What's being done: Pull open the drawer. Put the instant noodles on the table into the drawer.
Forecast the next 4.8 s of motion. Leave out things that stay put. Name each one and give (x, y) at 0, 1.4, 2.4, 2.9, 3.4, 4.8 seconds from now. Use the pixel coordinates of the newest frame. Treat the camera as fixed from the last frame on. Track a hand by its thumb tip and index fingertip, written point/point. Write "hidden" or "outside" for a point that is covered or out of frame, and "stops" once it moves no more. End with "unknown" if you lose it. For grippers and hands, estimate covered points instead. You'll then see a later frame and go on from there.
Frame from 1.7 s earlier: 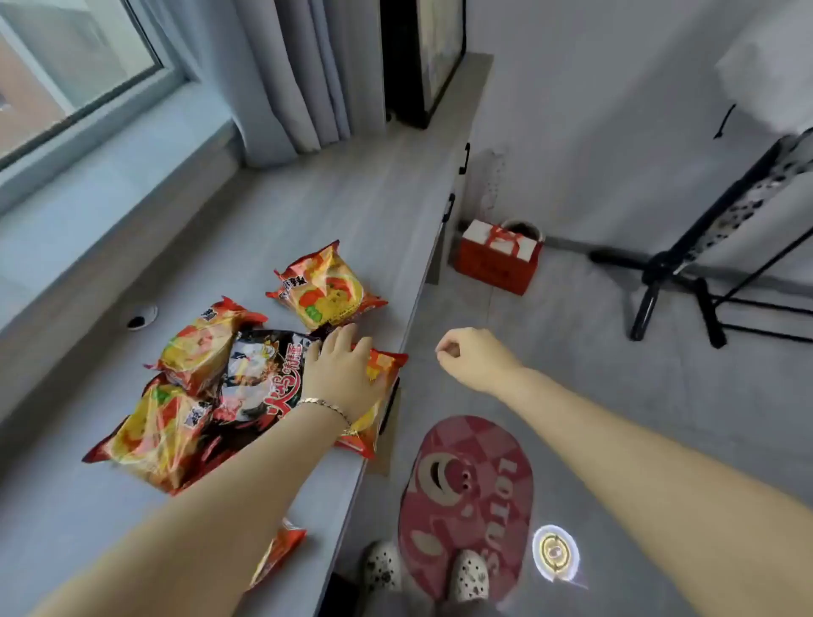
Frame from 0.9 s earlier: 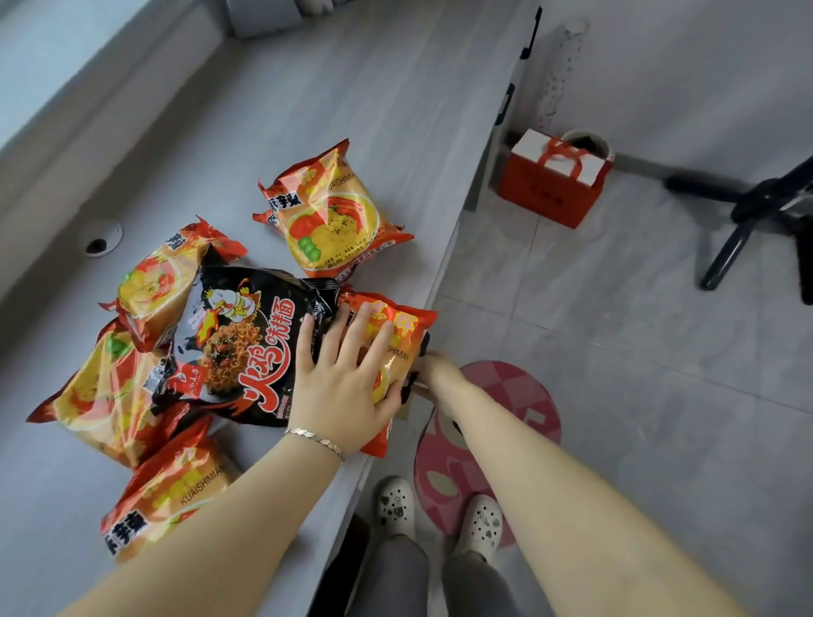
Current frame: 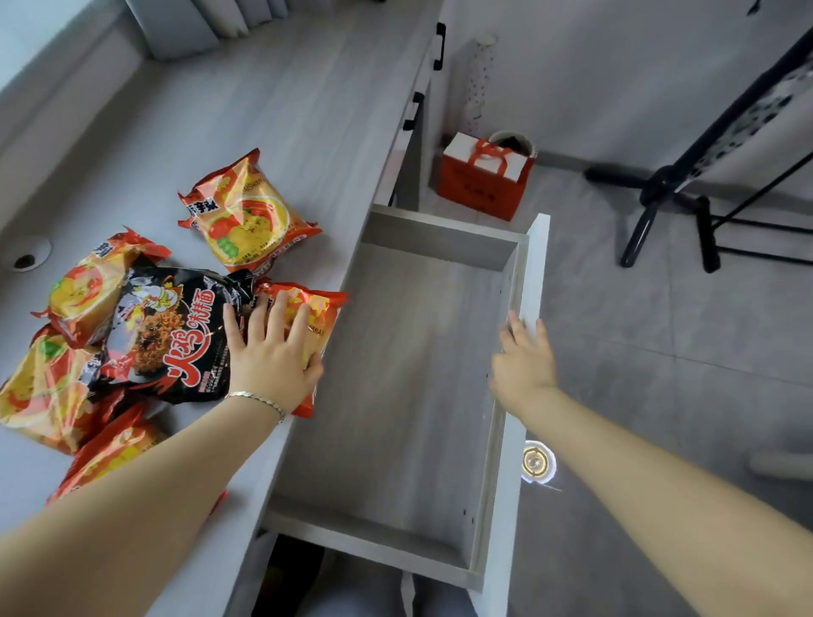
gray wooden drawer with white front: (413, 394) (473, 385) stops
black instant noodle packet: (171, 333) (258, 305) (419, 360) (361, 371) stops
orange-yellow instant noodle packet: (302, 337) (339, 332) (489, 370) (475, 376) (456, 385) (456, 385)
orange-yellow instant noodle packet: (241, 214) (241, 214) (241, 214) (234, 216) (392, 269) hidden
orange-yellow instant noodle packet: hidden (168, 328) (168, 328) (190, 320) (251, 281) (396, 379)
orange-yellow instant noodle packet: hidden hidden hidden hidden (213, 218) (239, 212)
left hand: (311, 365)/(295, 325) (308, 328)/(241, 246) (415, 332)/(404, 313) (235, 338)/(198, 316) (257, 287)/(249, 290) (131, 345)/(33, 337)
right hand: (494, 373)/(498, 359) (344, 317)/(366, 310) (461, 329)/(471, 308) (233, 274)/(269, 196) (390, 305)/(428, 270) (230, 273)/(246, 204)

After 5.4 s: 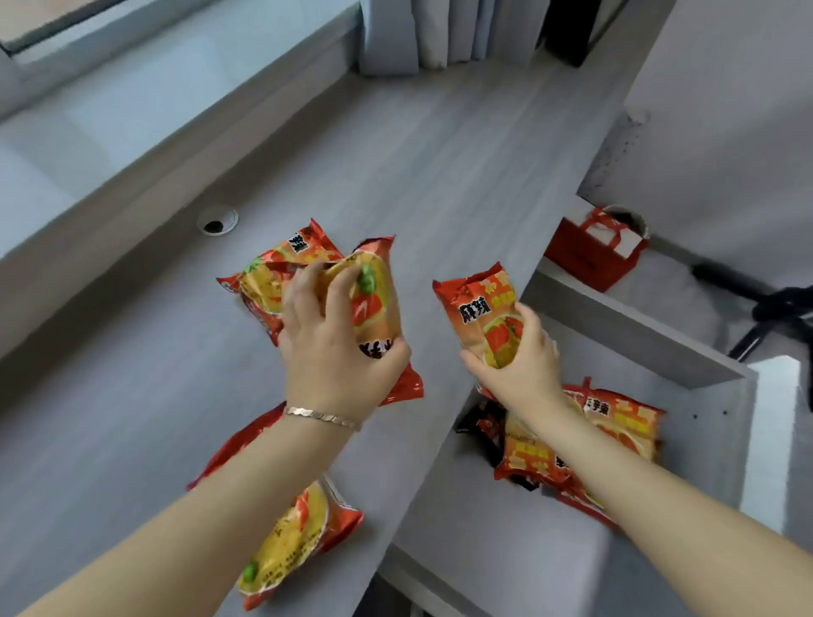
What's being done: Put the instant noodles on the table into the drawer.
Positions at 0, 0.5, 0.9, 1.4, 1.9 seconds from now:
orange-yellow instant noodle packet: (486, 318) (636, 420) (645, 422) (627, 411) (627, 411)
orange-yellow instant noodle packet: (356, 318) (543, 420) (560, 428) (549, 396) (549, 396)
orange-yellow instant noodle packet: (282, 515) (282, 515) (282, 515) (278, 527) (205, 486)
left hand: (404, 330)/(358, 267) (594, 461)/(579, 397) (549, 402)/(542, 389) (308, 427)/(270, 429) (225, 377)/(212, 407)
right hand: (461, 350)/(512, 303) (632, 419)/(658, 417) (620, 426)/(613, 409) (377, 380)/(368, 351) (276, 320)/(284, 289)

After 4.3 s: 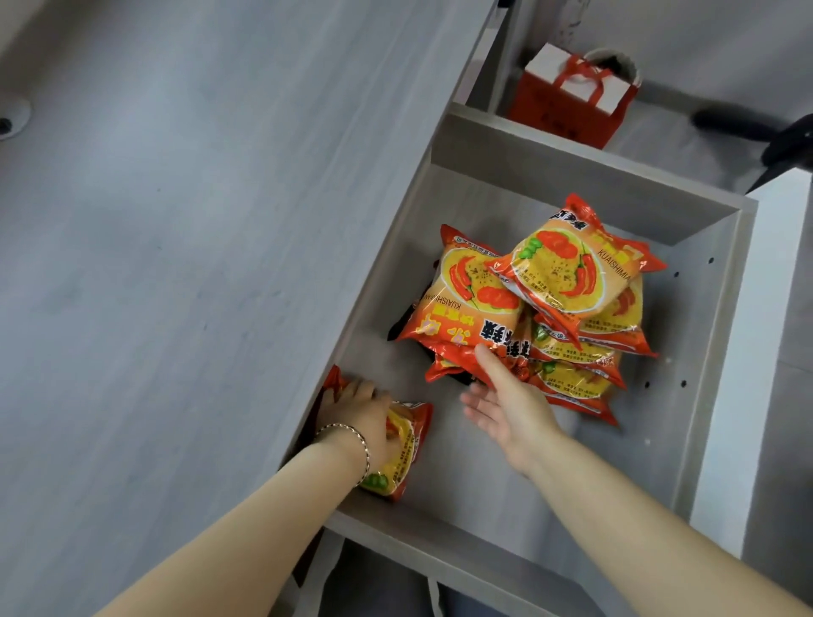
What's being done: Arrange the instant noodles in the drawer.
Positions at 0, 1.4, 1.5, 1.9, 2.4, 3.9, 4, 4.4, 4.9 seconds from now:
orange-yellow instant noodle packet: (572, 388) (572, 388) (572, 388) (572, 388) (572, 388) (566, 367) (563, 367) (512, 433) (524, 431)
orange-yellow instant noodle packet: (453, 365) (453, 365) (453, 365) (469, 339) (482, 409) (532, 507) stops
orange-yellow instant noodle packet: (473, 303) (380, 457) (382, 454) (375, 451) (398, 443) stops
left hand: (398, 429)/(390, 390) (396, 412)/(404, 365) (422, 420)/(411, 375) (409, 449)/(396, 385) (445, 358)/(409, 343) (441, 400)/(434, 380) (459, 379)/(454, 372) (523, 414)/(508, 421) (477, 410)/(451, 385)
right hand: (472, 351)/(472, 370) (403, 453)/(407, 438) (420, 457)/(407, 449) (477, 346)/(482, 359) (474, 430)/(474, 457) (568, 415)/(564, 402) (560, 395)/(558, 395) (532, 468)/(537, 467) (521, 403)/(513, 375)

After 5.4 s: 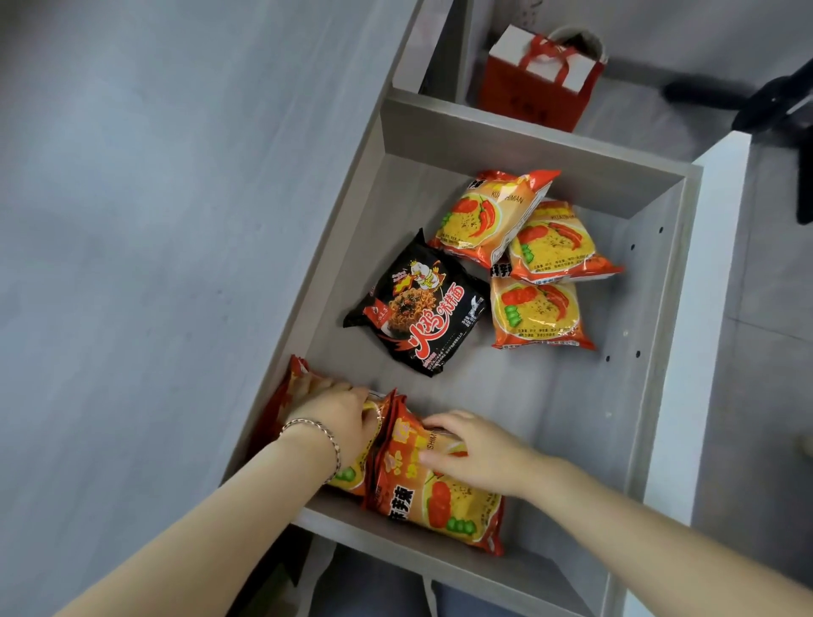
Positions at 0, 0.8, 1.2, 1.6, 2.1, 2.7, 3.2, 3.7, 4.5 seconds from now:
black instant noodle packet: (419, 305) (419, 305) (419, 305) (419, 305) (407, 273) (456, 240) (450, 255) (390, 250) (396, 251)
orange-yellow instant noodle packet: (537, 313) (518, 352) (420, 384) (362, 360) (368, 363) (370, 372) (373, 349) (377, 345) (383, 355)
orange-yellow instant noodle packet: (492, 215) (492, 215) (492, 215) (492, 215) (492, 215) (492, 215) (492, 215) (492, 215) (429, 175)
left hand: (376, 403)/(365, 392) (396, 305)/(393, 323) (364, 299)/(373, 318) (401, 386)/(384, 329) (411, 378)/(374, 310) (401, 374)/(365, 310) (405, 347)/(362, 290) (395, 331)/(360, 282) (399, 295)/(377, 258)
right hand: (416, 447)/(414, 415) (563, 353)/(557, 355) (452, 369)/(446, 376) (415, 333)/(419, 352) (438, 270)/(434, 277) (494, 231)/(489, 235) (479, 245)/(473, 250) (424, 239)/(432, 250) (466, 186)/(471, 184)

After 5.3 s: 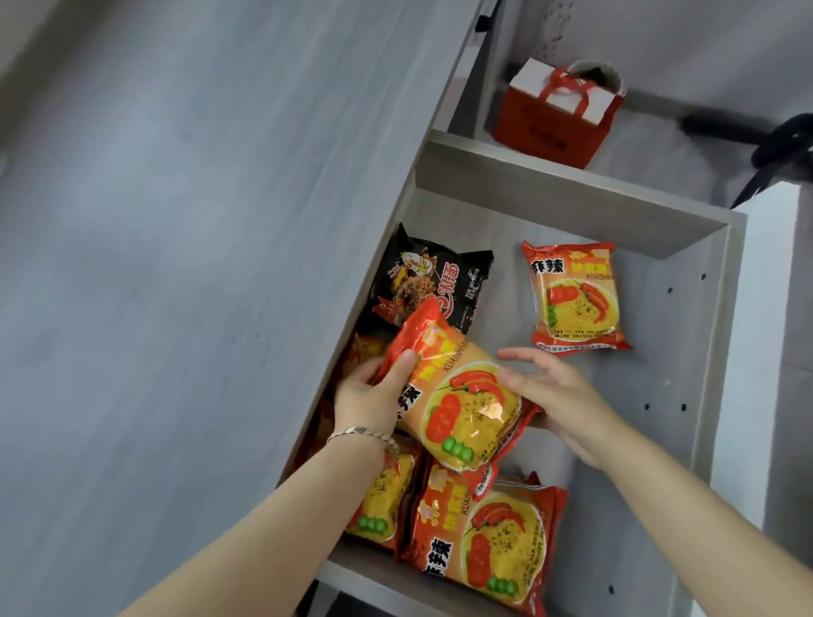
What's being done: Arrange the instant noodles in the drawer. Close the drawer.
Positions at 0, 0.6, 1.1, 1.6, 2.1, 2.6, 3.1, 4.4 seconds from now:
gray wooden drawer with white front: (521, 388) (521, 388) (521, 388) (521, 388) (521, 388) (521, 388) (548, 433) (351, 313)
orange-yellow instant noodle packet: (575, 296) (575, 296) (575, 296) (563, 293) (515, 430) (497, 430) (507, 440) hidden
orange-yellow instant noodle packet: (455, 394) (396, 394) (403, 388) (405, 385) (386, 387) (386, 387) (386, 387) hidden
left hand: (414, 344)/(404, 348) (407, 391)/(403, 332) (437, 383)/(410, 331) (429, 375)/(404, 333) (515, 437)/(521, 358) (462, 432)/(501, 369) (477, 352)/(485, 289) (335, 332)/(351, 294)
right hand: (489, 373)/(487, 355) (412, 365)/(416, 357) (432, 402)/(409, 405) (559, 323)/(563, 326) (535, 419)/(521, 404) (505, 449)/(507, 457) (711, 395)/(739, 357) (376, 313)/(346, 279)

